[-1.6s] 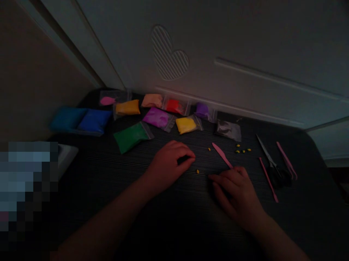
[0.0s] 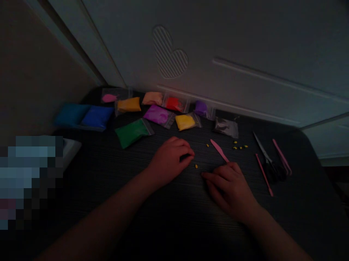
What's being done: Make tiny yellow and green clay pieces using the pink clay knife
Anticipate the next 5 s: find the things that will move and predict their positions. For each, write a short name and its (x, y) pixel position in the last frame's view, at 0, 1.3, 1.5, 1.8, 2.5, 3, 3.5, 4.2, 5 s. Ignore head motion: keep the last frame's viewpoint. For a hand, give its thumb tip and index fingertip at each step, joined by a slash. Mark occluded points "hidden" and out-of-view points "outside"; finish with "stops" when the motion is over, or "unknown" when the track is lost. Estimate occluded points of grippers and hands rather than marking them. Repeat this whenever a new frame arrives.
right hand: (210, 184)/(202, 176) (210, 186)/(201, 178) (210, 182)/(202, 172) (210, 183)/(202, 173) (210, 181)/(201, 172) (213, 177)/(205, 168) (217, 171)/(209, 164) (222, 164)/(218, 156) (231, 165)/(224, 157)

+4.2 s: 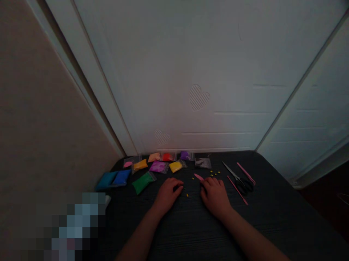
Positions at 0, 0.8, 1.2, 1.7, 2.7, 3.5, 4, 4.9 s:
left hand: (182, 187)/(185, 185) (182, 187)/(185, 187) (182, 186)/(184, 186) (180, 189)/(182, 189) stops
right hand: (203, 188)/(200, 184) (208, 186)/(204, 183) (209, 185)/(208, 186) stops

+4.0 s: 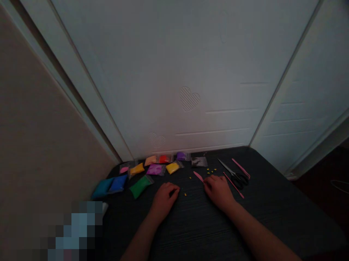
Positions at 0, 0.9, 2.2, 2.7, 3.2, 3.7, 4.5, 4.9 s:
tiny yellow clay piece: (185, 194) (185, 194) (185, 194) (185, 194) (185, 194) (186, 194) (185, 192) (183, 170)
left hand: (179, 190)/(181, 191) (179, 190)/(181, 191) (179, 187)/(180, 188) (178, 186)/(180, 187) (182, 192)/(185, 191) (184, 197)/(188, 192) (184, 193)/(187, 191) (182, 173)/(183, 169)
right hand: (207, 183)/(205, 184) (206, 183)/(205, 184) (207, 185)/(204, 183) (204, 192)/(200, 190) (205, 192)/(202, 191) (205, 190)/(202, 190) (205, 189)/(202, 189) (206, 187)/(203, 185)

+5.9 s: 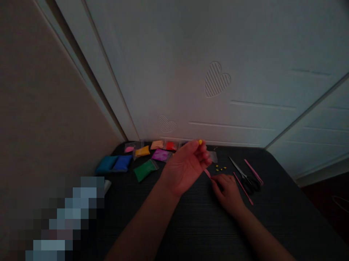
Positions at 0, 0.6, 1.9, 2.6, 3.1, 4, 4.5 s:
tiny yellow clay piece: (200, 142) (205, 149) hidden (226, 171) (226, 174) (226, 177) (227, 178)
left hand: (196, 143)/(202, 144) (206, 155)/(205, 146) (217, 178)/(233, 168) (216, 178)/(231, 169) (217, 179)/(229, 173) (219, 182)/(229, 175) (221, 186)/(228, 177)
right hand: (214, 183)/(210, 180) (215, 183)/(211, 180) (226, 175)/(225, 172) (229, 181)/(230, 173) (231, 183)/(232, 175) stops

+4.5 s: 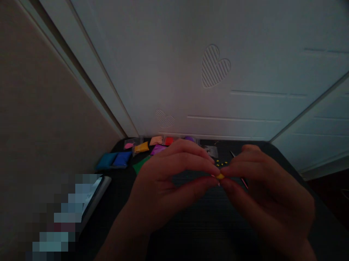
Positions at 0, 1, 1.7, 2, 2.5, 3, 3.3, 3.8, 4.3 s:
tiny yellow clay piece: (220, 177) (219, 178) (218, 176) (218, 176) (218, 173) (218, 170) (212, 164) (188, 179) (183, 177)
left hand: (214, 186)/(221, 177) (213, 186)/(222, 177) (214, 187)/(222, 176) (214, 185)/(223, 175) (212, 180)/(218, 169) (215, 174)/(215, 168) (209, 167)/(208, 159) (187, 179)/(187, 177) (182, 178)/(183, 175)
right hand: (225, 184)/(224, 176) (224, 185)/(223, 177) (225, 182)/(225, 176) (224, 184)/(222, 174) (225, 182)/(224, 175) (224, 181)/(223, 172) (226, 177)/(225, 168) (207, 193)/(201, 188) (205, 194)/(198, 185)

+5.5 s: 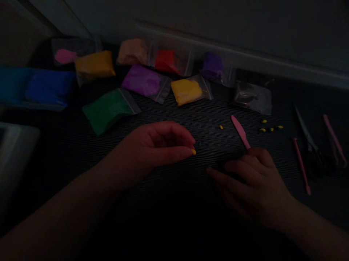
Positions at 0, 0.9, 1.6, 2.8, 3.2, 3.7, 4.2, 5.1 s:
tiny yellow clay piece: (194, 152) (194, 152) (194, 152) (194, 152) (194, 152) (194, 152) (194, 152) (201, 163)
tiny dark green clay piece: (207, 169) (212, 159) hidden hidden (207, 161) hidden hidden (209, 160)
left hand: (190, 152)/(192, 144) (191, 151)/(193, 144) (192, 152)/(193, 143) (191, 152)/(193, 144) (192, 152)/(193, 143) (193, 152)/(194, 144) (192, 151)/(194, 144) (200, 163)/(202, 157)
right hand: (222, 186)/(210, 169) (223, 180)/(214, 162) (220, 182)/(211, 161) (223, 178)/(216, 156) (220, 183)/(211, 164) (220, 182)/(211, 162) (219, 181)/(210, 162) (223, 177)/(216, 164)

